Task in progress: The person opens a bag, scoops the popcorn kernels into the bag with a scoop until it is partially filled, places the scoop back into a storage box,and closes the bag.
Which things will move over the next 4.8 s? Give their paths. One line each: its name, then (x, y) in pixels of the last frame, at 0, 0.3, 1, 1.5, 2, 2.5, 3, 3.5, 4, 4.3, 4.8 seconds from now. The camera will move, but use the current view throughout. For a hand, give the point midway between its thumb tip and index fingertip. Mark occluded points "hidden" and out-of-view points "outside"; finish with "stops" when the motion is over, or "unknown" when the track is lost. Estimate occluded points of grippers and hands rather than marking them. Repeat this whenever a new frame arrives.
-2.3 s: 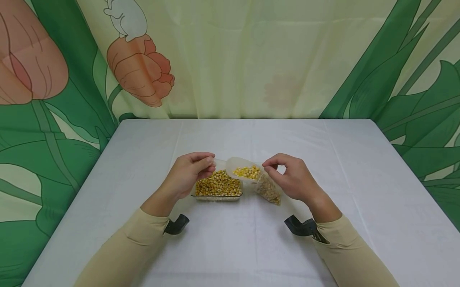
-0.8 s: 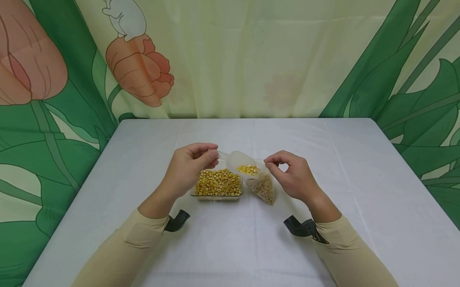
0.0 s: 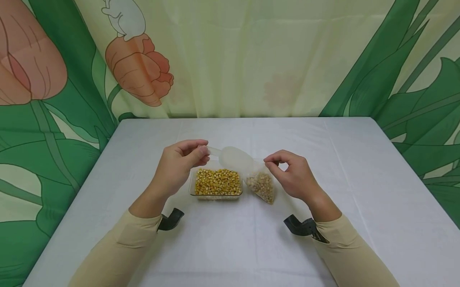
translucent plastic scoop: (234, 158) (226, 159) (212, 162) (208, 170) (207, 172) (208, 173) (205, 171) stops
left hand: (209, 147) (200, 147) (187, 156) (185, 164) stops
right hand: (269, 163) (270, 163) (278, 162) stops

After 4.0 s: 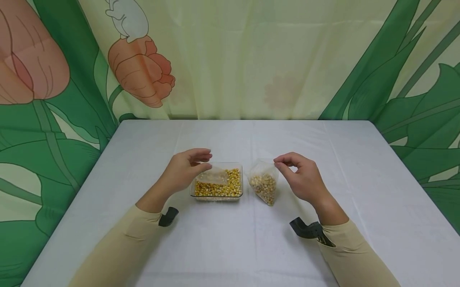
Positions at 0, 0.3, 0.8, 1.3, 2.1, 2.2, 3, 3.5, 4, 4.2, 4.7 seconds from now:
clear zip bag of kernels: (264, 183) (264, 182) (265, 182) (264, 183) (261, 179) stops
left hand: (212, 159) (234, 158) (258, 156) (264, 161) (265, 154) (263, 153) (258, 149) (253, 150) (254, 156) stops
right hand: (279, 163) (279, 164) (279, 163) (279, 162) (280, 160) (280, 160) (277, 173) (284, 168) (287, 165) (286, 164) (283, 165)

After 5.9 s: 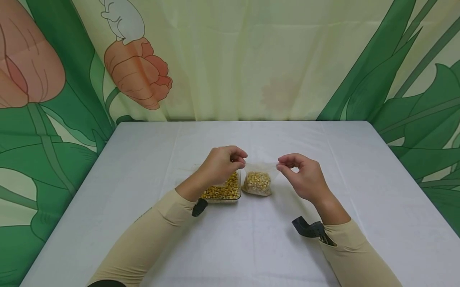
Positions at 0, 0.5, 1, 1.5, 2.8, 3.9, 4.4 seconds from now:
right hand: (282, 165) (281, 165) (264, 162) (255, 161) (267, 164) (278, 165) (283, 164)

